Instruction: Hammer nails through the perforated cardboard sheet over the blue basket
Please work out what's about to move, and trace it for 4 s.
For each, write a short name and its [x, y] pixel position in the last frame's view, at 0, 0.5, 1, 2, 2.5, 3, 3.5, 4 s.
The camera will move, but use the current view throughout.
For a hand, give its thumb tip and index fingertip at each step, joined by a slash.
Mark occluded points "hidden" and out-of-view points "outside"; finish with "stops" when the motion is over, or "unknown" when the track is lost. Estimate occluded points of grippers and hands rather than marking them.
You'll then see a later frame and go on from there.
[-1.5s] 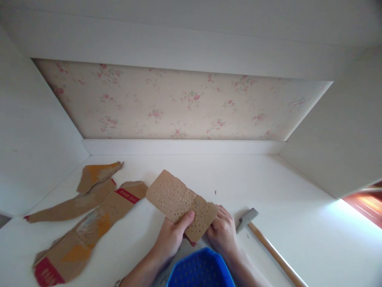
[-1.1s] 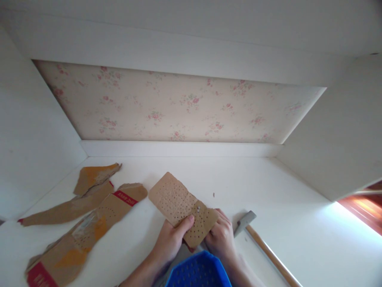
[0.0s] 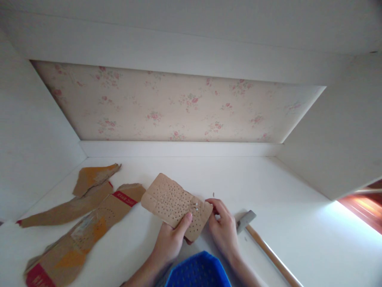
perforated cardboard sheet: [177, 207] [177, 207] [177, 208] [180, 211] [182, 213] [179, 206] [176, 206] [165, 203]
steel nail: [195, 206] [198, 208] [197, 209] [200, 208] [199, 208] [198, 206] [202, 203] [204, 200]
left hand: [192, 213]/[192, 215] [194, 216]/[195, 212] [193, 215]/[193, 210] [192, 216]/[195, 214] [192, 218]/[195, 214] [190, 214]/[195, 215] [189, 211]/[193, 224] [182, 205]/[183, 211]
right hand: [211, 211]/[204, 205] [198, 213]/[198, 204] [202, 214]/[196, 211] [206, 212]/[201, 210] [206, 212]/[202, 209] [202, 210]/[200, 210] [208, 210]/[204, 206] [209, 205]/[205, 203]

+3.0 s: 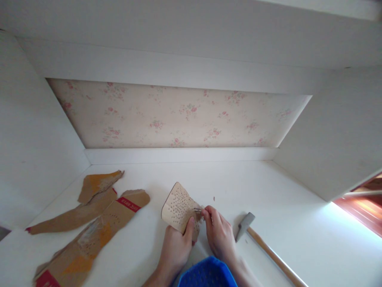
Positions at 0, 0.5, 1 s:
perforated cardboard sheet: [181, 210] [179, 210] [168, 208]
steel nail: [200, 210] [203, 206] [206, 203]
left hand: [193, 217]/[197, 219] [192, 215]/[195, 227] [184, 208]/[186, 215]
right hand: [204, 213]/[201, 214] [209, 213]/[205, 209] [210, 209]/[206, 207]

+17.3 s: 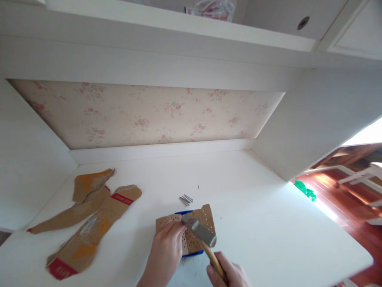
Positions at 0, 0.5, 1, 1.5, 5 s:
perforated cardboard sheet: [186, 231] [186, 230] [187, 232] [188, 231] [200, 233]
left hand: [183, 225]/[188, 230] [183, 225]/[188, 228] [183, 225]/[189, 225] [186, 226]/[189, 225] [197, 222]/[203, 227]

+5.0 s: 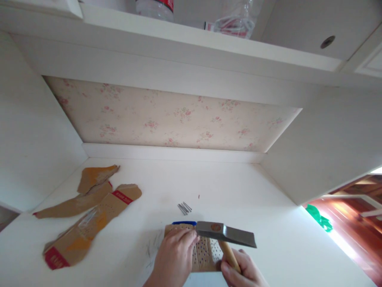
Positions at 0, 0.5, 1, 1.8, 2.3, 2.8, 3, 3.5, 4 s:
perforated cardboard sheet: [195, 248] [196, 249] [196, 250] [196, 250] [195, 249] [197, 246] [194, 247] [181, 255] [179, 258]
wooden-handled hammer: hidden hidden hidden hidden [229, 253] [239, 244] [241, 245] [227, 249] [224, 253]
steel nail: hidden hidden hidden hidden hidden [197, 233] [192, 232] [176, 239] [178, 239]
left hand: [193, 235]/[199, 242] [194, 236]/[199, 246] [194, 236]/[199, 243] [192, 239]/[200, 243] [191, 238]/[200, 242] [195, 237]/[201, 240] [192, 236]/[198, 238] [177, 242]/[180, 244] [178, 245]/[181, 248]

